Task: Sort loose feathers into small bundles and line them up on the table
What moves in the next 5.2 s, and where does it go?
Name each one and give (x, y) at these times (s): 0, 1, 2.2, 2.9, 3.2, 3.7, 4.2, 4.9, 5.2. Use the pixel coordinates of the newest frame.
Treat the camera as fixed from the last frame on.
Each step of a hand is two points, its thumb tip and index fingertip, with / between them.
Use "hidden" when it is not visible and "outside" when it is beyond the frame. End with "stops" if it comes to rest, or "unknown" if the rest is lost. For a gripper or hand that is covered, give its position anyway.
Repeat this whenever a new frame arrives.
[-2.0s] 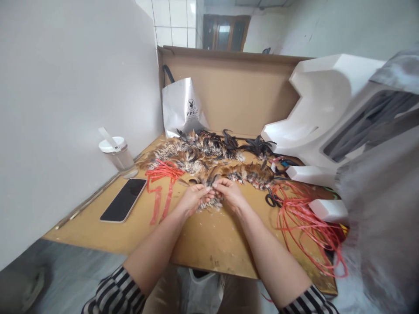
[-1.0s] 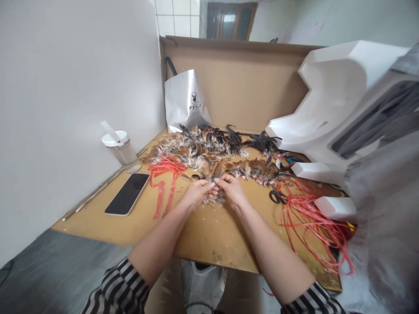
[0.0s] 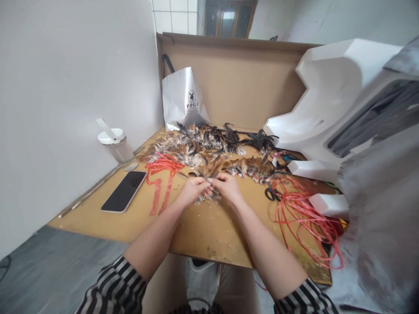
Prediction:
small bundle of brown feathers: (208, 174) (192, 160) (196, 162) (204, 169) (205, 170) (209, 171) (207, 171) (202, 167) (196, 164)
left hand: (211, 184)/(212, 187) (196, 170)/(197, 170) (198, 173)/(201, 172) (206, 179)/(208, 180) (207, 179)/(208, 182) (209, 181)/(211, 184) (209, 181)/(211, 183) (203, 175)/(204, 177) (197, 172)/(198, 173)
right hand: (209, 180)/(214, 184) (209, 183)/(209, 183) (215, 179)/(217, 181) (210, 178)/(209, 178) (210, 179)/(209, 178) (210, 177)/(212, 179) (210, 178)/(211, 179) (210, 179)/(210, 177) (206, 191)/(205, 192)

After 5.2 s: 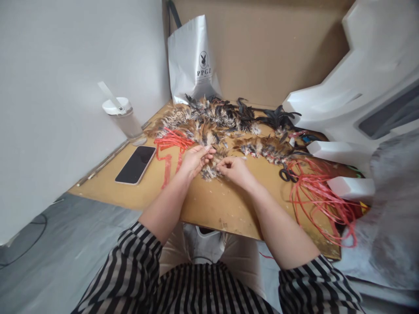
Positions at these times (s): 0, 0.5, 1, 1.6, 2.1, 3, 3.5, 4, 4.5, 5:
small bundle of brown feathers: (209, 139) (209, 140) (211, 141) (214, 142) (213, 139) (214, 140) (214, 140) (221, 146) stops
left hand: (210, 148)/(211, 149) (211, 149)/(212, 150) (212, 149)/(213, 150) (216, 153)/(218, 153) (214, 152)/(217, 151) (215, 152)/(217, 153) (214, 152)/(216, 152) (219, 155)/(221, 156) (220, 158)/(222, 159) (222, 159)/(224, 161)
right hand: (219, 168)/(218, 169) (215, 170)/(215, 171) (225, 158)/(227, 159) (228, 157)/(230, 153) (228, 156)/(228, 152) (234, 163)/(232, 165) (233, 155)/(232, 159) (226, 155)/(228, 156) stops

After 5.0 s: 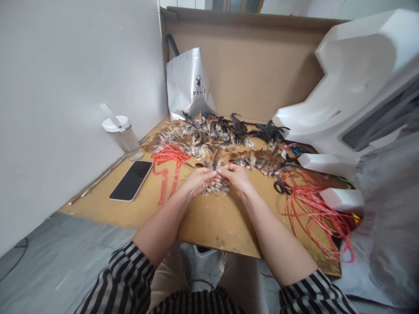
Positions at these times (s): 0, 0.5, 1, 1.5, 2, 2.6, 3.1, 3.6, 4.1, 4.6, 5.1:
small bundle of brown feathers: (218, 162) (216, 162) (201, 151) (201, 151) (204, 154) (211, 161) (212, 163) (211, 157) stops
left hand: (217, 173)/(219, 175) (219, 175)/(219, 178) (205, 162)/(206, 163) (204, 162)/(206, 162) (207, 164)/(208, 165) (213, 172)/(216, 173) (214, 174)/(218, 174) (212, 169)/(215, 169) stops
right hand: (218, 170)/(221, 172) (218, 170)/(221, 172) (230, 159)/(230, 159) (222, 164)/(227, 168) (234, 165)/(234, 164) (233, 174)/(233, 172) (235, 176)/(234, 174) (228, 164)/(224, 161) (218, 162)/(219, 166) (219, 160)/(220, 163) (216, 163)/(216, 165)

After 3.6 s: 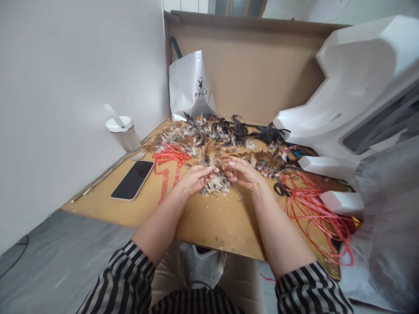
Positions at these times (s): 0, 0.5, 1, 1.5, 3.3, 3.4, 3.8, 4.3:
left hand: (212, 170)/(215, 169) (214, 169)/(217, 169) (212, 169)/(214, 166) (213, 170)/(215, 169) (219, 175)/(221, 176) (219, 175)/(220, 177) (212, 168)/(214, 169) (210, 167)/(213, 165)
right hand: (228, 165)/(224, 162) (219, 163)/(219, 167) (220, 161)/(220, 164) (216, 164)/(216, 166) unknown

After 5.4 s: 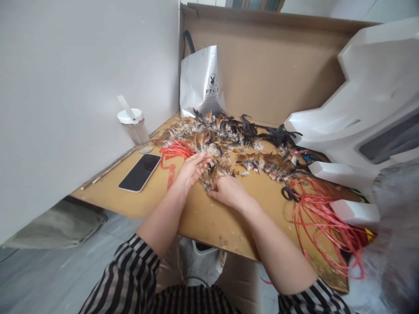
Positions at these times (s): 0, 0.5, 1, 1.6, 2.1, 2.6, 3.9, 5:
small bundle of brown feathers: (204, 145) (204, 144) (205, 144) (218, 154) (219, 157) (222, 158) (216, 154) (223, 162)
left hand: (204, 156)/(206, 154) (204, 155)/(206, 153) (205, 155)/(206, 153) (216, 165)/(218, 164) (218, 167)/(220, 166) (220, 168)/(221, 168) (214, 162)/(216, 162) (223, 173)/(222, 175)
right hand: (212, 191)/(215, 193) (215, 189)/(215, 191) (219, 187)/(218, 190) (229, 163)/(228, 165) (225, 166)/(223, 166) (226, 163)/(224, 166) (221, 171)/(219, 168) (231, 171)/(228, 172)

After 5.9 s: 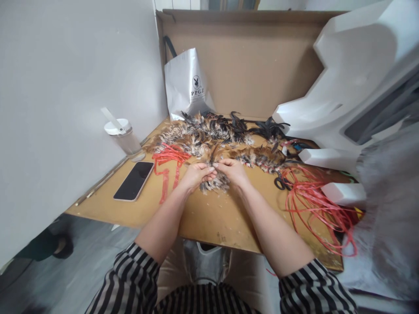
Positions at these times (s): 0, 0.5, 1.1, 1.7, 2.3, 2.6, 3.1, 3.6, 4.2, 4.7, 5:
small bundle of brown feathers: (213, 158) (214, 159) (217, 158) (207, 153) (210, 156) (196, 146) (195, 147) (196, 146) (211, 156) (207, 156) (207, 156)
left hand: (215, 170)/(215, 171) (216, 173)/(216, 175) (218, 173)/(218, 176) (207, 163)/(210, 162) (210, 165)/(213, 165) (197, 157)/(199, 156) (195, 157)/(198, 156) (197, 158)/(199, 156) (214, 164)/(215, 165) (209, 163)/(210, 165) (209, 165)/(210, 166)
right hand: (214, 165)/(216, 166) (214, 168)/(218, 172) (215, 166)/(225, 172) (211, 170)/(212, 153) (212, 168)/(215, 155) (208, 176)/(207, 178) (208, 190)/(207, 192) (217, 168)/(218, 170) (217, 166)/(215, 167) (212, 167)/(209, 167) (211, 168)/(208, 169)

